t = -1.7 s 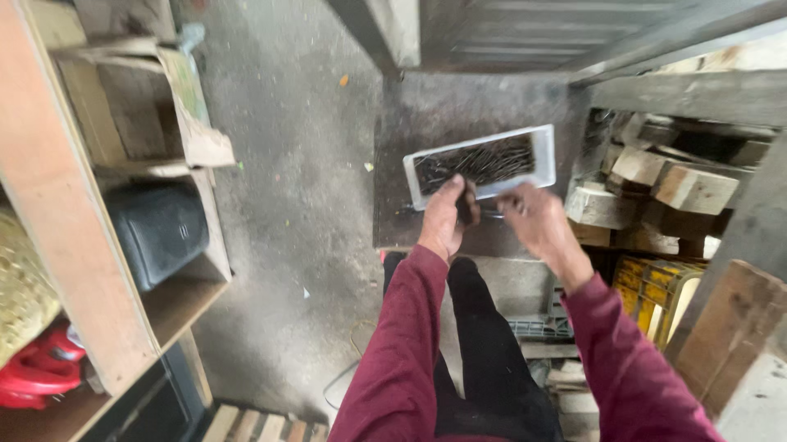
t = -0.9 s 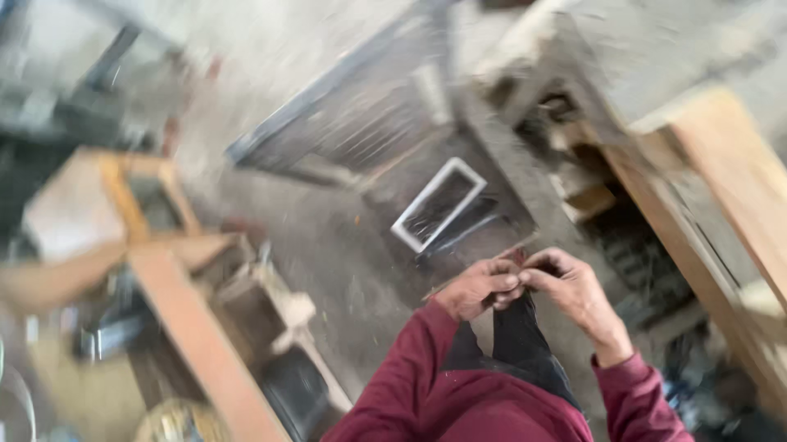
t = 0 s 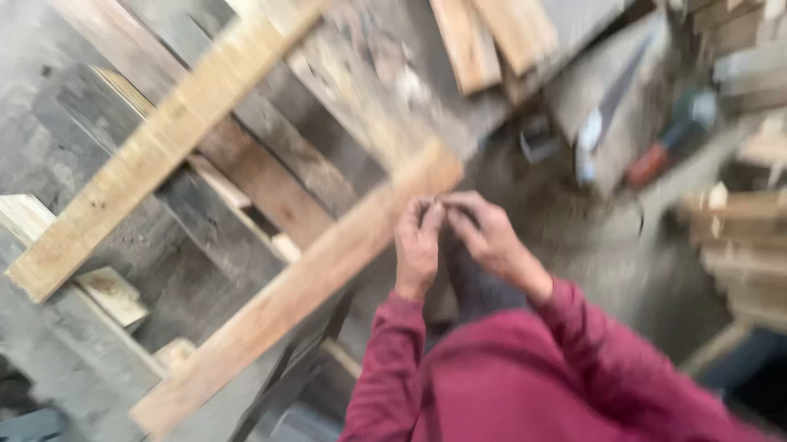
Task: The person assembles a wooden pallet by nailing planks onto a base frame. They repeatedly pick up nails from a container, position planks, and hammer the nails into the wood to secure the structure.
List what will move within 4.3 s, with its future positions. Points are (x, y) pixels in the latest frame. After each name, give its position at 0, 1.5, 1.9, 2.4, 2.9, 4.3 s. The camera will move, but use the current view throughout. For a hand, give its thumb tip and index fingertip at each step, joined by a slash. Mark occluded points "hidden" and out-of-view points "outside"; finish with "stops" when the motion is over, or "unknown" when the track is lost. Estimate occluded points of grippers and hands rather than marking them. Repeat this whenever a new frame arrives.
claw hammer with black grip: hidden (309, 431) (319, 440) (327, 384) (415, 314) (427, 280)
handful of nails: (434, 206) outside outside (118, 433) (364, 222) hidden
left hand: (436, 210)/(441, 213) outside outside (126, 418)/(127, 414) (377, 222)/(374, 214) (431, 201)/(437, 193)
right hand: (454, 217)/(446, 203) outside outside (318, 416)/(327, 402) (396, 344)/(396, 346) (378, 302)/(375, 311)

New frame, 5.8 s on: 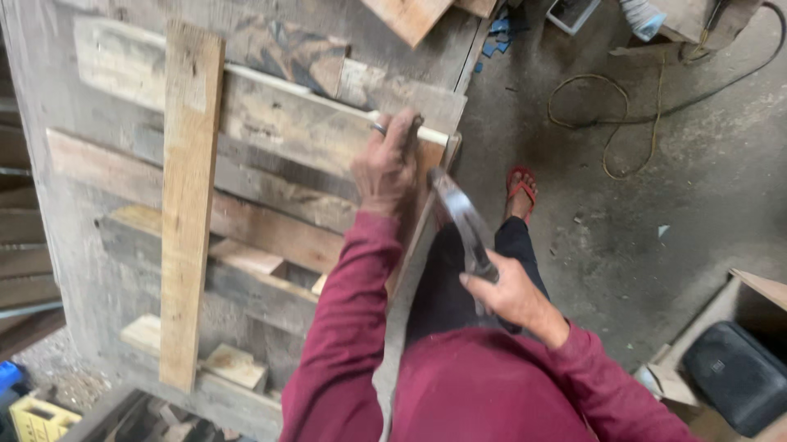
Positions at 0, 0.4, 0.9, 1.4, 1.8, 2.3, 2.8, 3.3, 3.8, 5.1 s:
claw hammer with black grip: (475, 252) (483, 236) (506, 222) (503, 207) (509, 211) (508, 216) (533, 206) (450, 80) (446, 71) outside
handful of nails: hidden hidden hidden hidden hidden (369, 159) (380, 170) hidden hidden (363, 165)
long reddish wooden plank: (400, 252) (400, 252) (400, 252) (400, 252) (400, 252) (400, 252) (400, 252) (373, 262) (371, 269) (368, 291)
left hand: (417, 122)/(414, 106) (418, 148)/(413, 139) (427, 148)/(423, 136) (426, 152)/(425, 142) (371, 150)/(367, 141) (378, 140)/(363, 137) (396, 152)/(383, 147) (431, 169)/(369, 146) (433, 168)/(375, 150) (363, 156)/(364, 149)
right hand: (464, 278)/(469, 274) (469, 278)/(478, 267) (492, 288)/(496, 255) (492, 263)/(500, 254) (508, 259)/(508, 261) (506, 257)/(508, 257) (525, 252)/(526, 251) (442, 133)/(450, 118) (438, 124)/(451, 108) (673, 429)/(605, 348)

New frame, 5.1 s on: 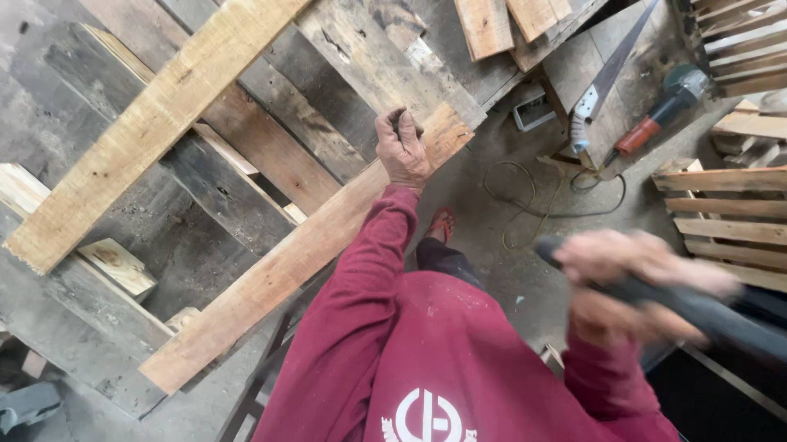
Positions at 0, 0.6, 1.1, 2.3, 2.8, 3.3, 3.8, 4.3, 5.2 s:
claw hammer with black grip: (719, 322) (545, 201) (574, 207) (506, 133) (447, 161) (283, 398) (267, 409) (288, 415) (318, 402)
handful of nails: (398, 126) (403, 127) (403, 125) hidden (355, 208) hidden hidden hidden hidden
long reddish wooden plank: (307, 248) (307, 248) (307, 248) (307, 248) (307, 248) (353, 343) (319, 397) (341, 380) (338, 339)
left hand: (406, 117)/(405, 115) (411, 117)/(407, 110) (409, 115)/(410, 117) (392, 100)/(377, 97) (327, 206)/(344, 206) (281, 427)/(291, 424) outside/(283, 432) (289, 421)/(299, 415) (302, 414)/(315, 400)
right hand: (636, 339)/(609, 275) (494, 238)/(493, 249) (500, 230)/(496, 240) (536, 153)/(546, 140) (480, 194)/(485, 190) (297, 405)/(318, 407) (282, 407)/(295, 432) (300, 414)/(315, 438) (341, 427)/(352, 408)

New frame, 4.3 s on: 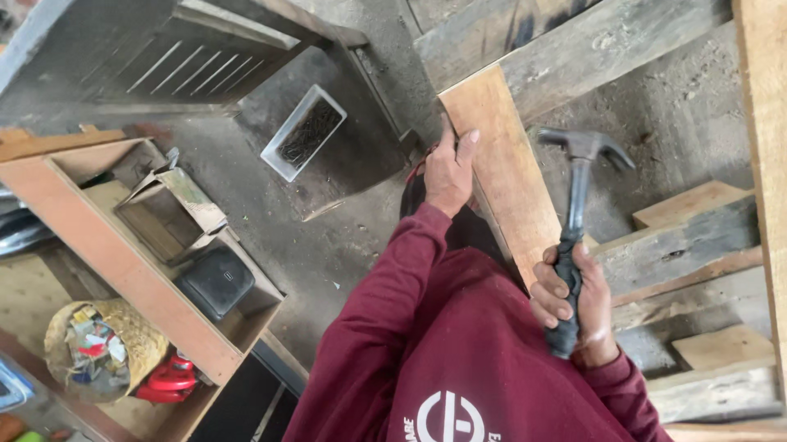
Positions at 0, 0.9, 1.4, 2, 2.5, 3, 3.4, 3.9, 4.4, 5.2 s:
claw hammer with black grip: (573, 221) (531, 219) (556, 179) (581, 183) (550, 231) (523, 248) (535, 257) (527, 278) (514, 265) (522, 222)
handful of nails: hidden hidden (495, 194) (515, 228) (482, 210) (443, 207) (351, 206) (395, 228) (430, 231) (460, 194)
long reddish wooden plank: (537, 239) (616, 276) stops
left hand: (477, 134)/(445, 115) (482, 157)/(480, 164) (500, 171)/(518, 161) (511, 203)/(524, 207) (481, 180)/(488, 185) (431, 175)/(435, 193) (330, 191)/(345, 187) (375, 213)/(395, 196) (423, 214)/(430, 209) (455, 160)/(461, 161)
right hand: (582, 250)/(551, 264) (515, 259)/(522, 264) (537, 233)/(556, 222) (554, 234)/(571, 228) (529, 265)/(537, 253) (510, 289)/(518, 283) (515, 300)/(521, 299) (508, 321)/(514, 317) (496, 301)/(499, 307) (505, 256)/(507, 262)

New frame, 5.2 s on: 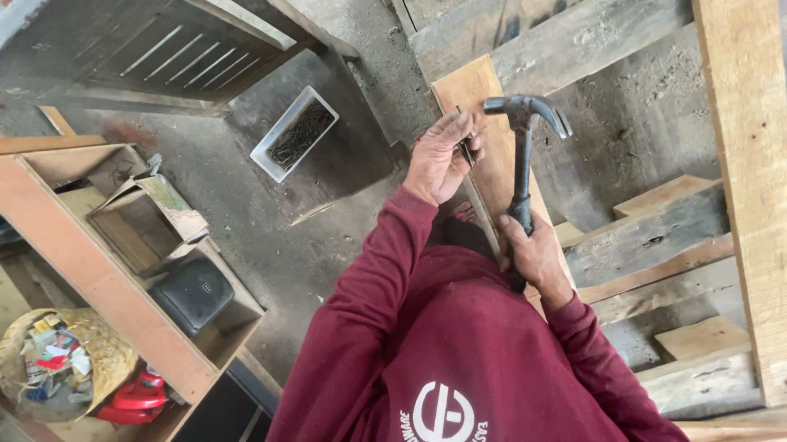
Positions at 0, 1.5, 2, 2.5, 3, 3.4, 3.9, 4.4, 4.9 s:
claw hammer with black grip: (521, 182) (539, 130) (531, 127) (548, 158) (554, 160) (554, 152) (548, 166) (494, 143) (580, 119)
long reddish wooden plank: (523, 227) (523, 227) (523, 227) (523, 227) (538, 210) (526, 226) (520, 232) (536, 203) (536, 203)
left hand: (462, 115)/(467, 117) (489, 55)/(484, 45) (486, 59)/(483, 43) (465, 87)/(443, 74) (471, 88)/(448, 63) (464, 94)/(446, 62) (466, 110)/(450, 76) (404, 45)/(405, 44) (396, 34)/(406, 43)
right hand: (504, 214)/(505, 222) (532, 176)/(540, 173) (534, 172)/(537, 180) (537, 199)/(534, 204) (541, 199)/(541, 207) (541, 183)/(537, 191) (532, 202)/(533, 205) (484, 175)/(494, 180) (516, 181)/(509, 158)

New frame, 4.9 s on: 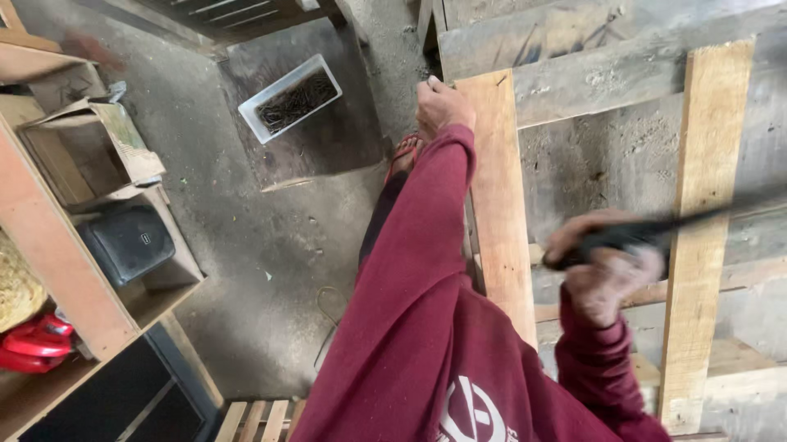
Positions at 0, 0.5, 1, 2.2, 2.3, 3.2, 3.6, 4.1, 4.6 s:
claw hammer with black grip: (682, 221) (715, 181) (705, 157) (525, 266) (530, 266) (484, 384) (492, 385) (559, 342) (566, 336)
handful of nails: hidden hidden hidden (464, 195) (476, 223) hidden hidden hidden hidden
left hand: (431, 81)/(435, 90) (434, 65)/(435, 76) (434, 66)/(431, 72) (480, 179)/(483, 182) (494, 212)/(499, 213) (519, 327)/(543, 314) (530, 321)/(591, 322) (523, 318)/(588, 318) (533, 324)/(597, 329)
right hand: (609, 266)/(589, 238) (635, 224)/(616, 201) (614, 199)/(602, 186) (498, 287)/(492, 292) (498, 293)/(490, 296) (464, 386)/(457, 390) (470, 389)/(465, 388) (533, 344)/(524, 344) (532, 342)/(524, 346)

